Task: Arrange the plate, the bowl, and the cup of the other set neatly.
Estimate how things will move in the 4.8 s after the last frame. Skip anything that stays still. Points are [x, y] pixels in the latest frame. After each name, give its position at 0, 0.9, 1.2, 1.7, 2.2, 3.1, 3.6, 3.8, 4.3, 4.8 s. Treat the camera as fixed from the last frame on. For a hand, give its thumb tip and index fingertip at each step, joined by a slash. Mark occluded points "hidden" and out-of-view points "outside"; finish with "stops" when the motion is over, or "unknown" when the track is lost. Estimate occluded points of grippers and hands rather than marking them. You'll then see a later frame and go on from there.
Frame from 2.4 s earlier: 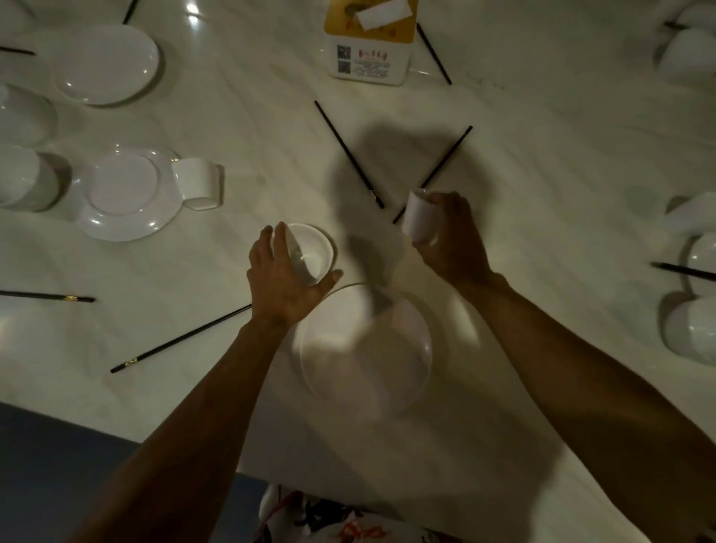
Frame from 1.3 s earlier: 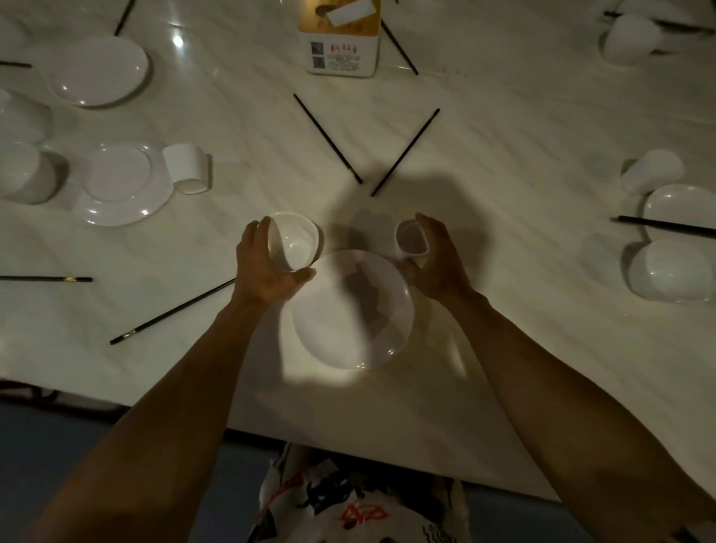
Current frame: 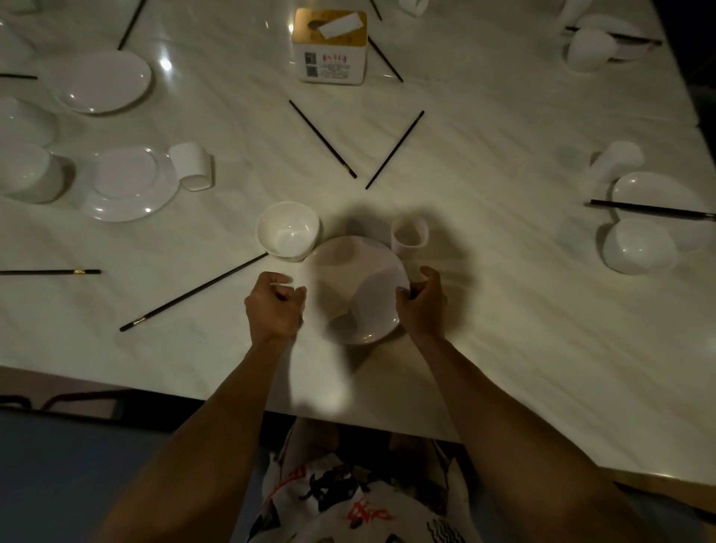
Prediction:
black chopstick: [323, 139] [324, 139] [330, 139] [327, 151] [342, 127] [346, 284] [345, 285] [346, 284] [348, 272] [348, 272]
black chopstick: [395, 150] [393, 150] [389, 149] [392, 139] [382, 117] [354, 285] [349, 285] [351, 284] [352, 272] [352, 272]
left hand: [302, 292]/[290, 286] [327, 153]/[330, 141] [328, 144]/[339, 140] [331, 160]/[324, 159] [337, 140]/[339, 134] [345, 285]/[336, 281] [340, 290]/[335, 284] [342, 288]/[336, 287] [328, 282]/[324, 286] [232, 213]/[216, 186]
right hand: [400, 289]/[423, 269] [397, 162]/[395, 155] [395, 152]/[385, 153] [384, 136]/[383, 133] [376, 94]/[374, 98] [356, 263]/[354, 265] [348, 260]/[349, 263] [347, 260]/[348, 265] [363, 248]/[360, 260] [309, 188]/[315, 162]

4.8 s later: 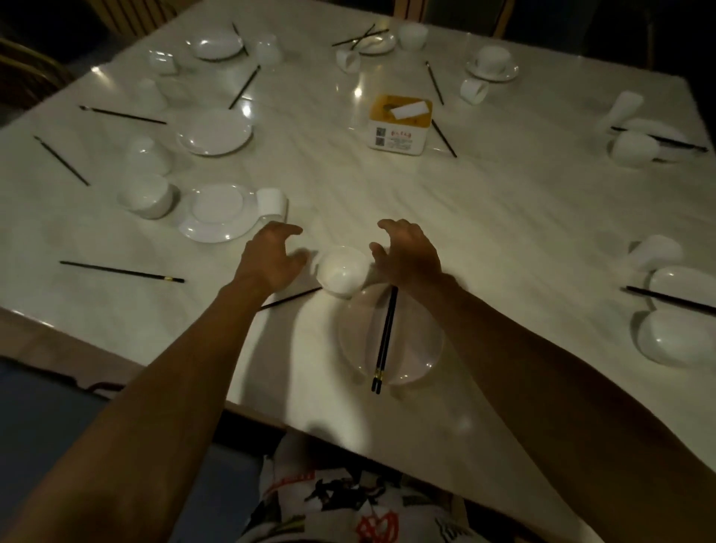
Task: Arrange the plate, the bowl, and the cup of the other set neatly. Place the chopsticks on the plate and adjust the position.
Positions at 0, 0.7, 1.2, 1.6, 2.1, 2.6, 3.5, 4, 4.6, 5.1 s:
white plate: [218, 212] [218, 212] [218, 212] [218, 212] [218, 212] [217, 206] [221, 210] [214, 168] [191, 200] [189, 218]
small white cup: [271, 205] [271, 205] [264, 202] [270, 209] [281, 235] stops
left hand: [309, 254]/[299, 231] [200, 207]/[198, 180] [184, 212]/[181, 186] [197, 217]/[204, 188] [193, 211]/[203, 175] [212, 204]/[223, 165] [194, 225]/[229, 173] [201, 177]/[213, 155] [165, 209]/[172, 202] [152, 221]/[159, 170]
right hand: [374, 244]/[381, 223] [258, 208]/[278, 192] [246, 207]/[269, 184] [252, 216]/[269, 204] [248, 230]/[293, 224] [192, 220]/[254, 202] [217, 182]/[263, 193] [211, 151]/[221, 141] [188, 236]/[191, 234] [187, 269]/[187, 252]

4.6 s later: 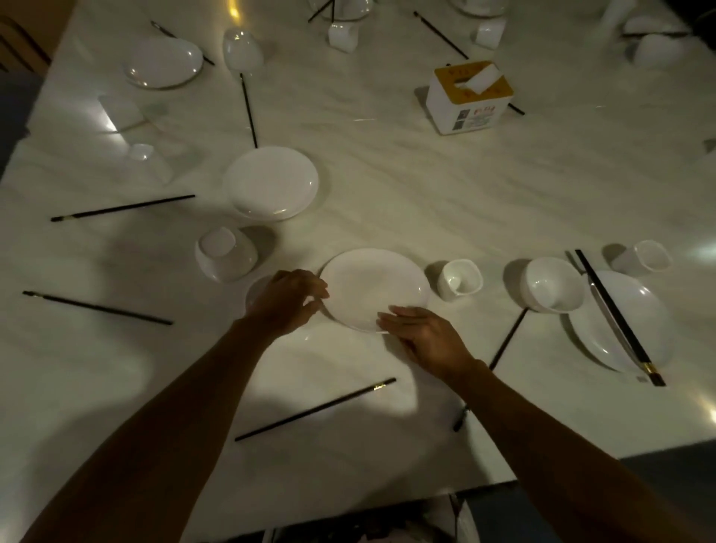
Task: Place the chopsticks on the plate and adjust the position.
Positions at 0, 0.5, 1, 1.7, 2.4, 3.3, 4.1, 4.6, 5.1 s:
white plate: [374, 289] [371, 309] [370, 318] [364, 362] [371, 368] [371, 368] [377, 373] [382, 367] [385, 366]
small white cup: [459, 279] [459, 279] [459, 279] [459, 279] [424, 286] [428, 297] stops
white bowl: [266, 297] [282, 300] [282, 303] [302, 294] [296, 305] [305, 308] [300, 320] [303, 317] [308, 315]
left hand: [316, 311]/[323, 298] [308, 333]/[280, 266] [308, 337]/[269, 278] [329, 323]/[284, 272] [319, 335]/[282, 282] [325, 341]/[291, 285] [330, 352]/[276, 304] [325, 344]/[276, 310] [324, 388]/[291, 352]
right hand: [398, 333]/[381, 326] [393, 366]/[382, 348] [417, 342]/[421, 338] [405, 378]/[414, 359] [398, 298]/[434, 272] [389, 316]/[439, 284] [417, 340]/[447, 310] [422, 333]/[444, 310] [465, 343]/[479, 337]

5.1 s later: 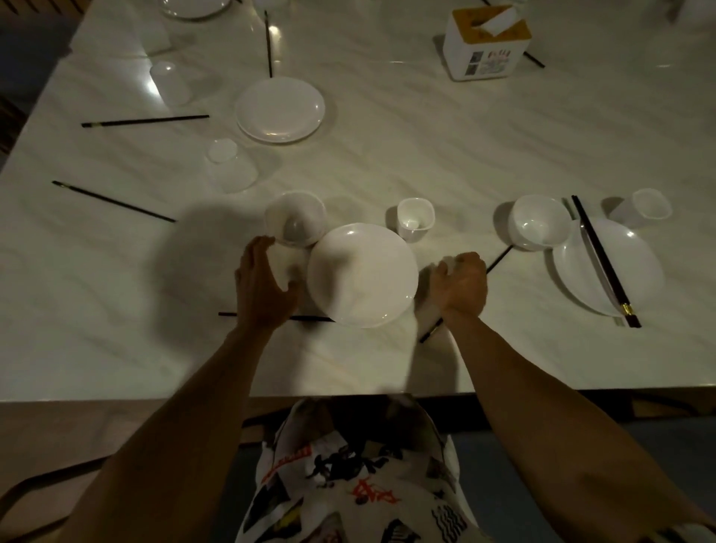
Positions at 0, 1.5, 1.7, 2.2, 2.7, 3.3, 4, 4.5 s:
black chopstick: [293, 318] [352, 292] [358, 281] [364, 283] [364, 284] [361, 283] [360, 274] [360, 274]
black chopstick: [467, 293] [375, 287] [372, 285] [370, 284] [369, 284] [366, 282] [363, 273] [363, 273]
left hand: [301, 280]/[274, 244] [348, 295]/[354, 283] [353, 285]/[358, 274] [360, 282]/[362, 283] [357, 286]/[358, 286] [352, 279]/[356, 280] [221, 181]/[215, 161] [94, 204]/[89, 176]
right hand: [441, 261]/[457, 260] [371, 286]/[373, 288] [370, 284]/[370, 283] [372, 281]/[367, 281] [370, 282]/[364, 280] [368, 270]/[373, 269] [274, 160]/[281, 142] [179, 196]/[194, 174]

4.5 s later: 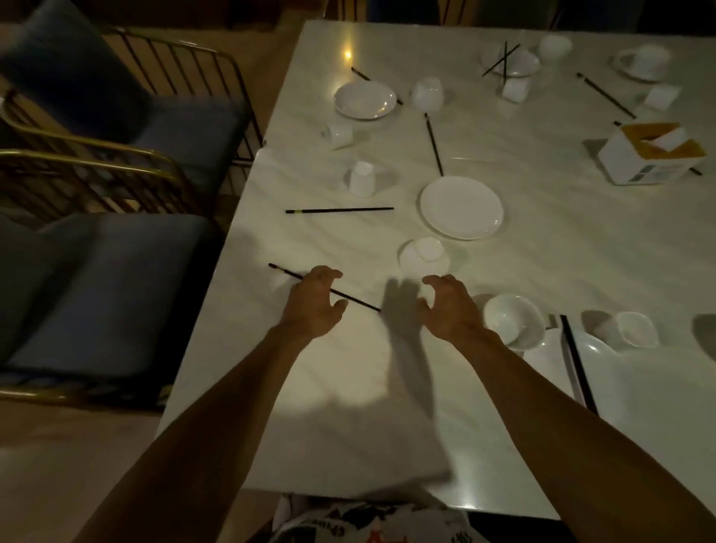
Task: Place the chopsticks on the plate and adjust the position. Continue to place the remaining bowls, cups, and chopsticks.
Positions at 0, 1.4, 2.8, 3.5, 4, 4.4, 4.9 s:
small white cup: [361, 178] [361, 178] [367, 176] [371, 167] [383, 259] [384, 274] [384, 274]
white bowl: [424, 259] [424, 259] [424, 259] [424, 259] [424, 259] [427, 261] [436, 240]
left hand: [346, 303]/[339, 276] [233, 225]/[243, 205] [364, 185]/[382, 158] [367, 161]/[381, 171] [379, 207]/[422, 200] [406, 261]/[453, 246] [419, 234]/[455, 223]
right hand: [420, 300]/[426, 278] [299, 271]/[333, 250] [359, 207]/[389, 212] [375, 147]/[380, 169] [370, 243]/[396, 258] [372, 262]/[402, 274] [409, 211]/[441, 245]

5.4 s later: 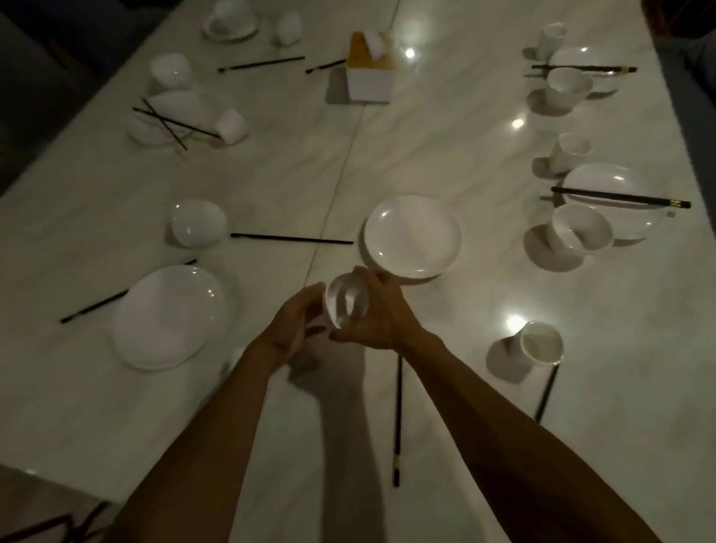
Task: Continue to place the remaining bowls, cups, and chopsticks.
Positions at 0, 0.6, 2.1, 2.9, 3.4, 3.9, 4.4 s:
white bowl: [349, 301] [325, 311] stops
white plate: [412, 235] [412, 235] [411, 251] [424, 285] [420, 341] [414, 389] [418, 391]
black chopstick: [398, 412] [398, 412] [419, 250] [413, 360] stops
black chopstick: [544, 403] [544, 403] [544, 403] [544, 403] [544, 403] [544, 403] [534, 437]
left hand: [324, 284]/[336, 290] [312, 326]/[296, 293] [373, 259]/[367, 258] [375, 288]/[367, 274] [365, 343]/[361, 311] [363, 397]/[360, 356] [397, 406]/[390, 390]
right hand: [323, 330]/[354, 274] [296, 336]/[334, 280] [413, 206]/[417, 209] [477, 283]/[474, 281] [472, 360]/[469, 354] [475, 410]/[485, 402] [532, 450]/[533, 447]

